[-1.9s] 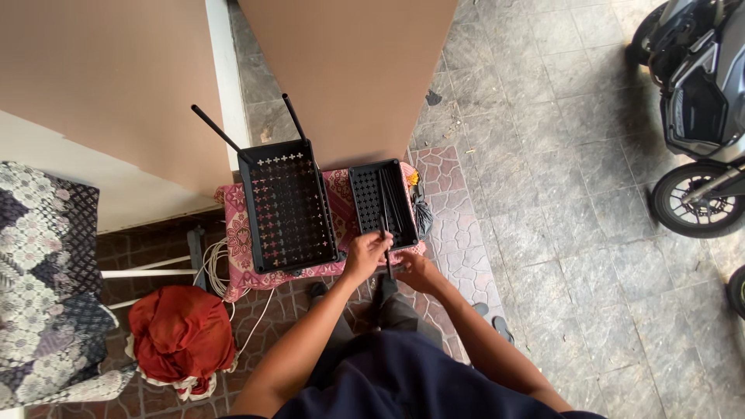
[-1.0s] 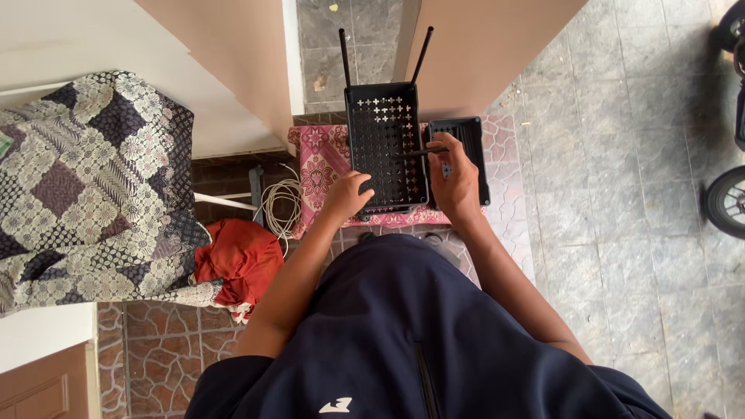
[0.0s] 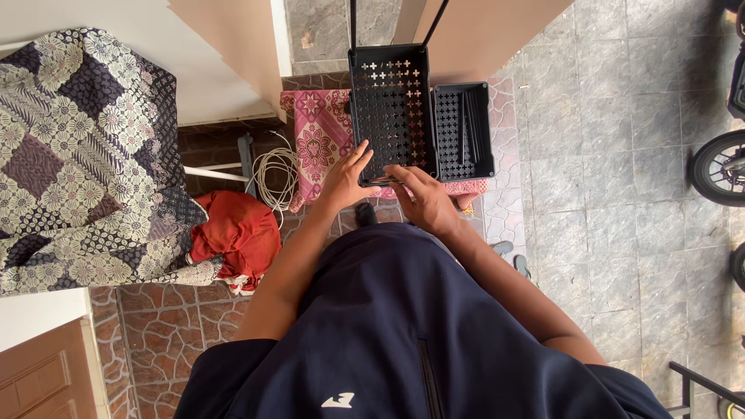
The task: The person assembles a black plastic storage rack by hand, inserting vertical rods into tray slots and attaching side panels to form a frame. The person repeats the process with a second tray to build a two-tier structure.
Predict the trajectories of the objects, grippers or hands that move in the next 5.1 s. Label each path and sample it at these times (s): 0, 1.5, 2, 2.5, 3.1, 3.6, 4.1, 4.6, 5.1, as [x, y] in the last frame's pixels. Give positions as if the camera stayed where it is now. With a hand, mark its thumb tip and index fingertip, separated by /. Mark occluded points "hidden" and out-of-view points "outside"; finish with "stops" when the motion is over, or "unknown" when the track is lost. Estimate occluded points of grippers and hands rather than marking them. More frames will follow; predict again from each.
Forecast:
black rod: [382, 179] [368, 178] [371, 175] [376, 180] [377, 178] [399, 183] [380, 186] stops
left hand: [377, 191]/[370, 150] [375, 193]/[373, 160] [375, 186]/[372, 150] [376, 192]/[374, 161] [374, 192]/[376, 166] [380, 192]/[368, 158] [404, 212]/[403, 212] [440, 201]/[445, 191] [468, 167]/[466, 165]
right hand: [391, 185]/[387, 165] [377, 169]/[378, 183] [354, 170]/[360, 179] [373, 185]/[371, 175] [370, 186]/[374, 176] [410, 191]/[409, 178] [448, 196]/[445, 191] [473, 204]/[470, 203] [470, 179]/[465, 171]

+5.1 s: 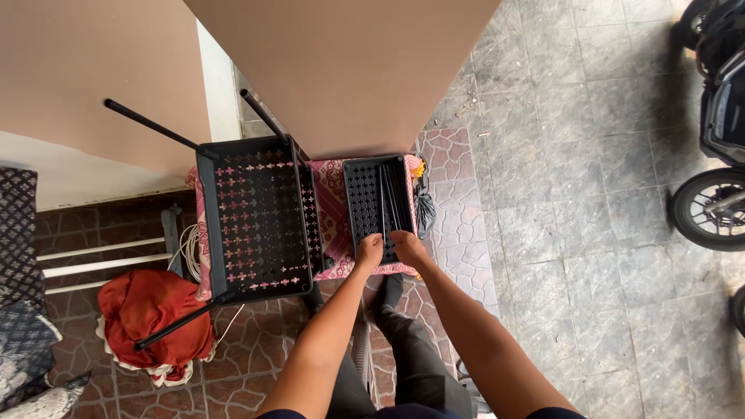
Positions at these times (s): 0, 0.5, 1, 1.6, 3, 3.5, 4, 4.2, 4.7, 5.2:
black plastic tiered rack: [256, 218] [256, 218] [256, 218] [256, 218] [278, 183] [273, 184] [275, 186] [273, 185] [271, 187] [269, 193]
black rod: [383, 209] [379, 205] [376, 235] [347, 249] [303, 309] [291, 317] [283, 302] [288, 300] [293, 288] [302, 277]
left hand: [385, 230]/[385, 226] [381, 220]/[381, 218] [376, 233]/[371, 226] [312, 249]/[318, 265] [310, 272]/[309, 251] [309, 274]/[303, 255] [313, 271]/[303, 253] [311, 266]/[303, 255] [307, 266]/[301, 257] [305, 271]/[299, 261]
right hand: [392, 241]/[388, 231] [378, 228]/[383, 222] [397, 273]/[398, 263] [408, 238]/[401, 233] [327, 302]/[333, 288] [314, 315]/[315, 301] [297, 288]/[295, 273] [298, 288]/[295, 275] [300, 275]/[300, 276] [294, 250]/[308, 277]

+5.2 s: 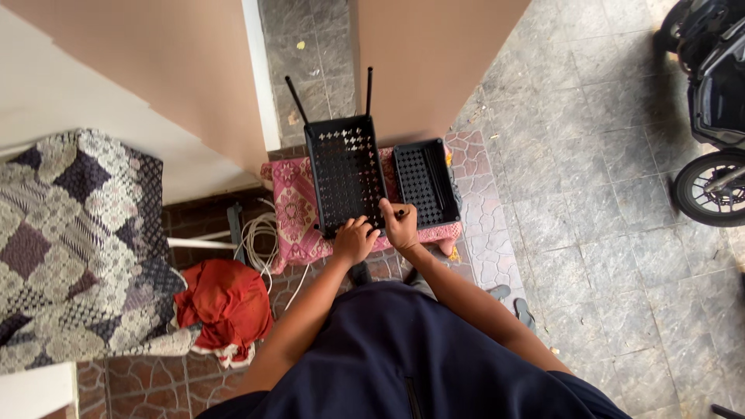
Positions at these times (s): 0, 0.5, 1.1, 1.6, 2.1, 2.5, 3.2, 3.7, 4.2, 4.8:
black plastic tiered rack: [347, 175] [346, 178] [345, 179] [348, 178] [348, 179] [349, 178] [349, 174] [348, 176] [348, 179] [345, 198]
black rod: [395, 216] [410, 213] [410, 211] [399, 213] [382, 215] [372, 213] [363, 197] [377, 213] [376, 220] [257, 205]
left hand: [378, 233]/[370, 228] [378, 234]/[370, 229] [378, 234]/[370, 230] [378, 234]/[371, 230] [378, 235]/[372, 230] [379, 234]/[372, 231] [380, 234]/[373, 231] [378, 238]/[373, 232] [359, 231]/[364, 249] [315, 236]/[319, 236]
right hand: [384, 201]/[394, 222] [384, 205]/[395, 220] [389, 198]/[396, 219] [389, 201]/[396, 221] [386, 207]/[393, 224] [383, 205]/[394, 225] [394, 216]/[394, 222] [385, 230]/[386, 218] [394, 238]/[387, 219] [403, 188]/[417, 176]

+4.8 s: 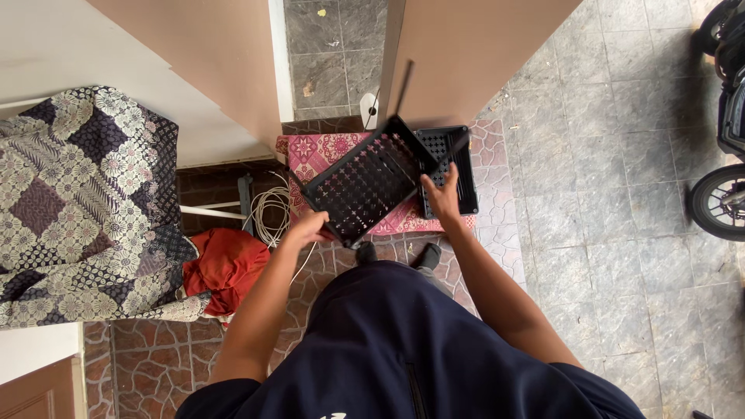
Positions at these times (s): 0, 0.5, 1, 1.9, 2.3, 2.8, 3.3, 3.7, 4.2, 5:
black plastic tiered rack: [364, 183] [364, 171] [366, 173] [364, 173] [361, 174] [358, 175] [343, 180] [346, 188] [360, 169] [340, 169]
left hand: [329, 217]/[333, 218] [310, 186]/[309, 171] [306, 191]/[306, 178] [327, 212]/[324, 208] [335, 192]/[334, 191] [343, 190]/[343, 191] [338, 171]/[324, 177] [349, 177]/[326, 176] [337, 170]/[333, 172] [329, 232]/[333, 237]
right hand: [425, 179]/[441, 168] [424, 187]/[426, 188] [421, 196]/[427, 191] [420, 196]/[425, 190] [408, 222]/[417, 210] [419, 190]/[427, 174] [436, 191]/[450, 182] [456, 207]/[460, 202] [456, 207]/[454, 205] [406, 227]/[415, 203]

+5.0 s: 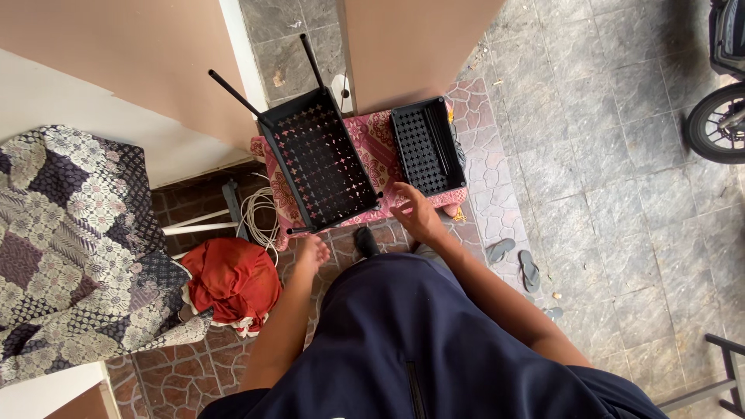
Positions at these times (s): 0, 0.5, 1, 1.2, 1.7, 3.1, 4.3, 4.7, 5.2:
black perforated tray with spare rods: [427, 147] [427, 147] [427, 147] [433, 152] [437, 151] [445, 150] [413, 165] stops
empty black perforated tray: hidden hidden hidden [422, 159] [416, 165] [434, 265] [444, 216] [454, 170] [408, 133]
left hand: [319, 229]/[324, 233] [394, 215]/[396, 222] [415, 192]/[401, 184] [409, 190]/[399, 185] [401, 196]/[397, 196] [402, 299]/[399, 298] [411, 262]/[407, 256] [428, 231]/[403, 213] [375, 217]/[358, 188]
right hand: [393, 211]/[398, 185] [445, 203]/[452, 191] [447, 188]/[456, 176] [447, 188]/[450, 183] [462, 188]/[459, 194] [468, 184]/[468, 186] [466, 214]/[466, 207] [481, 184]/[475, 181] [413, 215]/[431, 175]

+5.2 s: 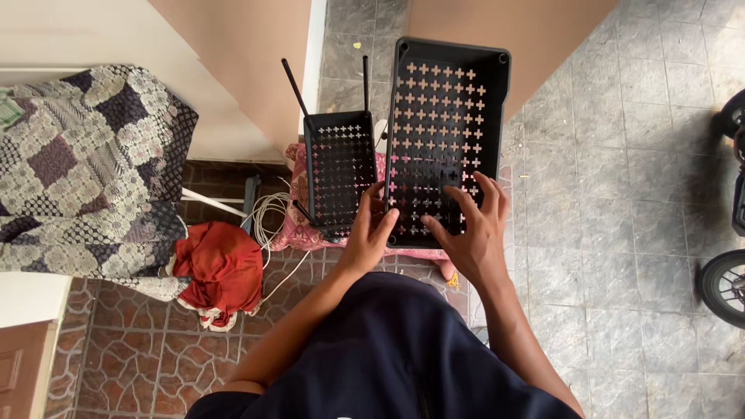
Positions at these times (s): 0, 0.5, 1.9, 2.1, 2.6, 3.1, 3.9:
black plastic tiered rack: [341, 171] [341, 171] [349, 185] [352, 182] [349, 179] [355, 182] [357, 177]
empty black perforated tray: [445, 144] [365, 120] [352, 123] [360, 118] [406, 136] [444, 121] [461, 116]
left hand: [393, 211]/[385, 184] [318, 183]/[316, 160] [325, 186]/[319, 188] [336, 189]/[340, 194] [332, 206]/[328, 203] [340, 206]/[337, 203] [336, 184]/[329, 171]
right hand: [428, 219]/[455, 184] [411, 179]/[417, 157] [405, 163]/[403, 150] [412, 163]/[407, 150] [458, 180]/[444, 179] [480, 178]/[469, 167] [502, 181]/[486, 173]

